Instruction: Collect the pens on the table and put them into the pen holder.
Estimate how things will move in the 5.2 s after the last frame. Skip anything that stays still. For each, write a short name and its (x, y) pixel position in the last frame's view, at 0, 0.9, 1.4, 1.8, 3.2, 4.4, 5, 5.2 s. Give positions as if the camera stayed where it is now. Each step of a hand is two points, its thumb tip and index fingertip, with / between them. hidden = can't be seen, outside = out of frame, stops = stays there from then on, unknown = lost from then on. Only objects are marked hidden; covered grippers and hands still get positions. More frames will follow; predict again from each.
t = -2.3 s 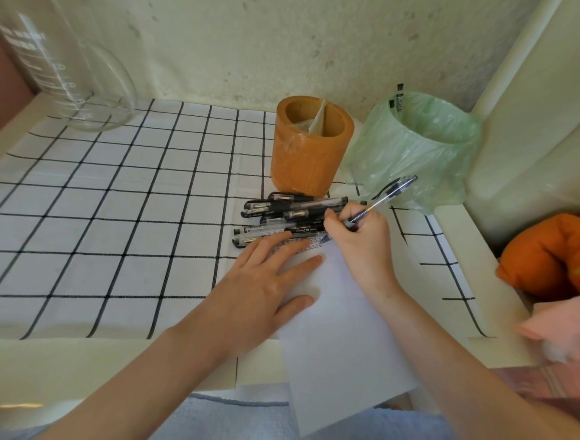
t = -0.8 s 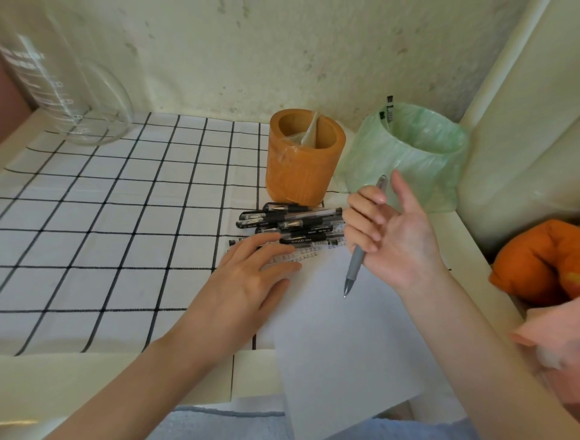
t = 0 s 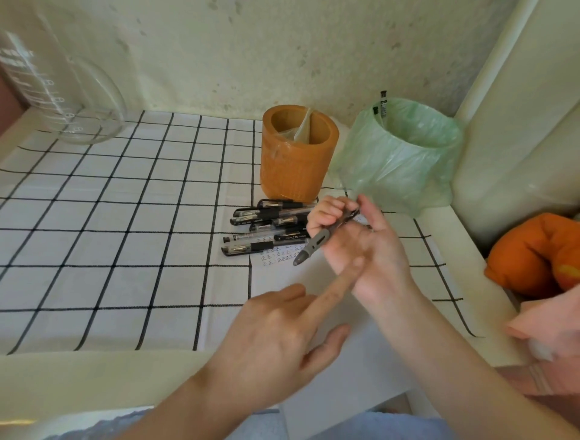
grey retractable pen: (326, 236) (358, 229) (350, 229) (338, 236) (362, 241) (360, 245) (352, 241) (349, 238)
orange wooden pen holder: (296, 154) (298, 154) (283, 132) (161, 196) (173, 251) stops
bunch of black gel pens: (275, 227) (275, 227) (275, 227) (275, 227) (293, 219) (294, 170) (305, 219) (303, 253)
left hand: (345, 323)/(357, 260) (320, 174)/(259, 118) (321, 145)/(262, 87) (218, 217)/(124, 129) (308, 239)/(311, 176) (296, 169)/(296, 141) (337, 214)/(330, 207) (338, 241)/(344, 237)
right hand: (352, 193)/(352, 208) (375, 198)/(363, 210) (367, 198)/(357, 214) (355, 201)/(349, 218) (372, 198)/(361, 217) (368, 201)/(358, 226) (359, 180)/(334, 213) (343, 179)/(326, 205)

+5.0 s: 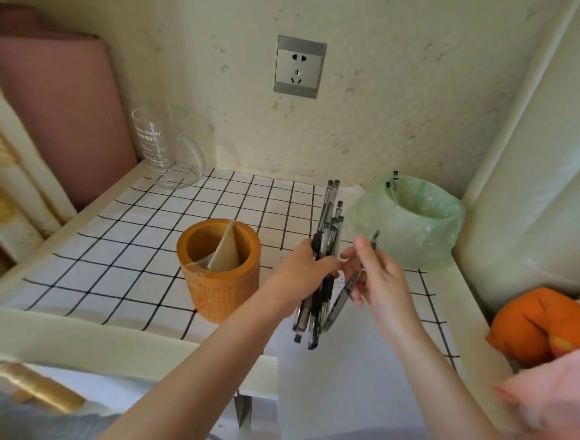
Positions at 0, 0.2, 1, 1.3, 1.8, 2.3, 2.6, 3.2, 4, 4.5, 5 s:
grey retractable pen: (351, 281) (349, 278) (346, 260) (340, 269) (343, 266) (337, 278) (333, 293) (327, 291) (317, 285) (308, 253) (256, 221)
bunch of black gel pens: (321, 263) (315, 289) (327, 248) (326, 257) (332, 261) (316, 271) (314, 288) (308, 291) (301, 286) (290, 254) (234, 229)
black gel pen: hidden hidden hidden hidden hidden hidden hidden hidden (351, 212) (322, 250) (272, 220)
left hand: (343, 259)/(340, 255) (340, 279)/(346, 278) (344, 262)/(340, 230) (341, 286)/(338, 250) (344, 290)/(348, 261) (353, 281)/(359, 275) (351, 296)/(355, 284) (346, 291)/(350, 283) (333, 282)/(334, 284) (320, 247)/(321, 235) (266, 224)/(277, 226)
right hand: (359, 236)/(340, 258) (346, 233)/(334, 252) (342, 228)/(326, 219) (311, 252)/(318, 232) (309, 255)/(315, 240) (340, 222)/(331, 199) (326, 240)/(320, 219) (316, 237)/(320, 229) (405, 205)/(402, 206) (324, 299)/(322, 287) (244, 280)/(259, 274)

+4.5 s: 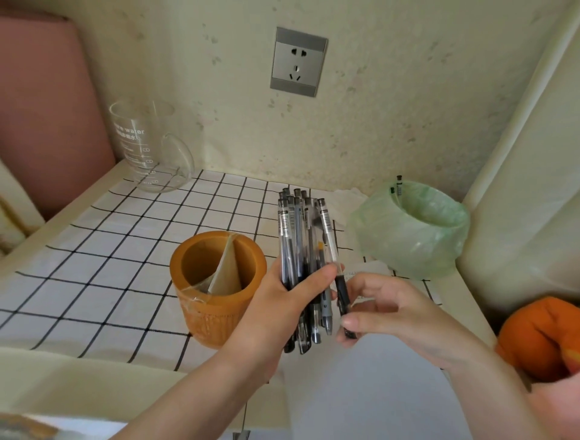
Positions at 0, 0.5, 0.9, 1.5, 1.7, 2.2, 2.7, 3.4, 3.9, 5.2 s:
grey retractable pen: (323, 272) (268, 240) (258, 244) (206, 222) (217, 222) (310, 243) (333, 246) (361, 222) hidden hidden
orange wooden pen holder: (218, 288) (218, 288) (218, 288) (214, 298) (223, 299) (341, 301) (355, 314) stops
bunch of black gel pens: (298, 270) (234, 248) (220, 236) (175, 224) (185, 226) (280, 252) (306, 254) (284, 241) (297, 246) (310, 260)
black gel pen: (336, 268) (287, 239) (271, 243) (219, 211) (231, 215) (322, 238) (346, 242) (371, 222) hidden hidden
left hand: (339, 267)/(334, 251) (283, 246)/(290, 244) (270, 255)/(272, 240) (223, 205)/(235, 210) (233, 211)/(244, 215) (328, 237)/(336, 251) (353, 239)/(357, 243) (318, 225)/(323, 233) (340, 232)/(349, 241) (348, 232)/(362, 260)
right hand: (342, 323)/(338, 309) (259, 314)/(273, 301) (232, 307)/(257, 313) (195, 344)/(220, 237) (207, 328)/(238, 242) (342, 340)/(348, 249) (412, 214)/(393, 206) (368, 190)/(359, 209) (350, 194)/(339, 204) (350, 209)/(344, 228)

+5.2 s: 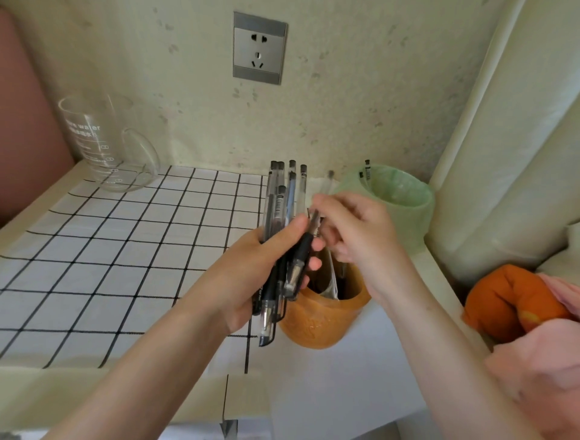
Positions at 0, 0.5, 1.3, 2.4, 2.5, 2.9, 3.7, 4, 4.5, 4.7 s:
bunch of black gel pens: (276, 247) (257, 237) (257, 240) (275, 247) (268, 244) (240, 226) (265, 239) (265, 238) (281, 245) (282, 248)
black gel pen: (308, 236) (334, 208) hidden hidden hidden hidden hidden hidden hidden hidden
black gel pen: hidden (275, 222) (293, 227) hidden hidden hidden hidden hidden hidden hidden
black gel pen: hidden hidden hidden (305, 213) (313, 211) (323, 222) hidden hidden hidden hidden
blue-barrelled gel pen: hidden hidden (268, 240) (290, 246) (282, 249) (259, 228) (322, 237) (377, 228) hidden hidden
black gel pen: hidden hidden hidden hidden hidden (245, 199) (280, 210) (277, 215) (298, 216) (303, 216)
left hand: (311, 217)/(327, 243) (289, 209)/(287, 218) (296, 219)/(301, 221) (306, 213)/(325, 241) (299, 210)/(316, 221) (265, 194)/(280, 187) (302, 219)/(310, 194) (297, 210)/(308, 199) (321, 222)/(321, 246) (317, 220)/(321, 252)
right hand: (314, 194)/(309, 213) (349, 182)/(341, 196) (304, 193)/(305, 191) (302, 195)/(294, 209) (317, 185)/(306, 199) (314, 198)/(312, 213) (336, 182)/(329, 197) (389, 174)/(384, 191) (310, 195)/(302, 197) (306, 193)/(296, 199)

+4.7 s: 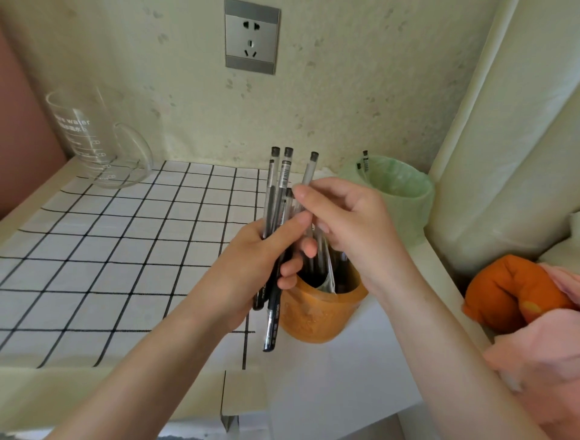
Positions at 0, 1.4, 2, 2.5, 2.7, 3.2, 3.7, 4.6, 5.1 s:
bunch of black gel pens: (276, 241) (276, 222) (260, 229) (264, 227) (251, 219) (287, 222) (295, 227) (321, 196) (328, 218)
left hand: (312, 212)/(317, 245) (311, 210)/(324, 227) (296, 217)/(302, 201) (300, 222)/(305, 213) (287, 202)/(294, 191) (326, 213)/(320, 247) (329, 227)/(340, 249) (284, 221)/(298, 214) (288, 232)/(305, 201)
right hand: (300, 185)/(291, 191) (298, 220)/(305, 154) (293, 219)/(292, 190) (307, 217)/(298, 193) (307, 211)/(301, 169) (283, 187)/(270, 195) (302, 166)/(282, 182) (328, 166)/(325, 159) (326, 181)/(348, 125)

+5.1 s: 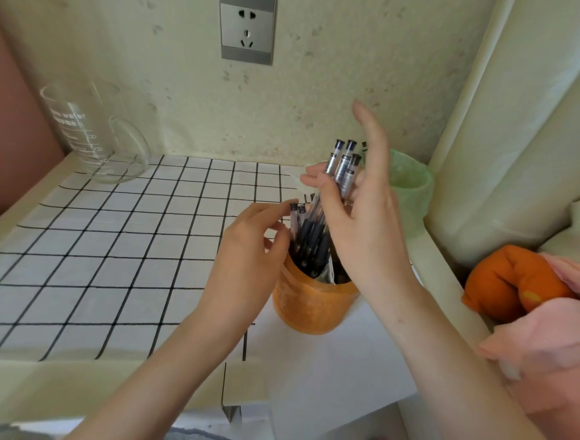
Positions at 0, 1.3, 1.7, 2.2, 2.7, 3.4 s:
orange wooden pen holder: (317, 283) (319, 279) (323, 280) (324, 278) (325, 257) (297, 205)
bunch of black gel pens: (326, 209) (311, 231) (311, 231) (310, 230) (313, 207) (298, 161)
blue-barrelled gel pen: (346, 228) (346, 228) (346, 228) (355, 236) (354, 217) (321, 171)
white sheet of paper: (335, 328) (335, 328) (335, 328) (335, 328) (334, 328) (310, 309)
left hand: (286, 224)/(303, 192) (327, 254)/(312, 196) (325, 229)/(321, 167) (331, 305)/(303, 210) (296, 377)/(268, 266) (273, 347)/(266, 259)
right hand: (323, 171)/(345, 114) (306, 204)/(295, 161) (340, 198)/(323, 182) (328, 298)/(322, 206) (315, 277)/(326, 207) (274, 203)/(312, 166)

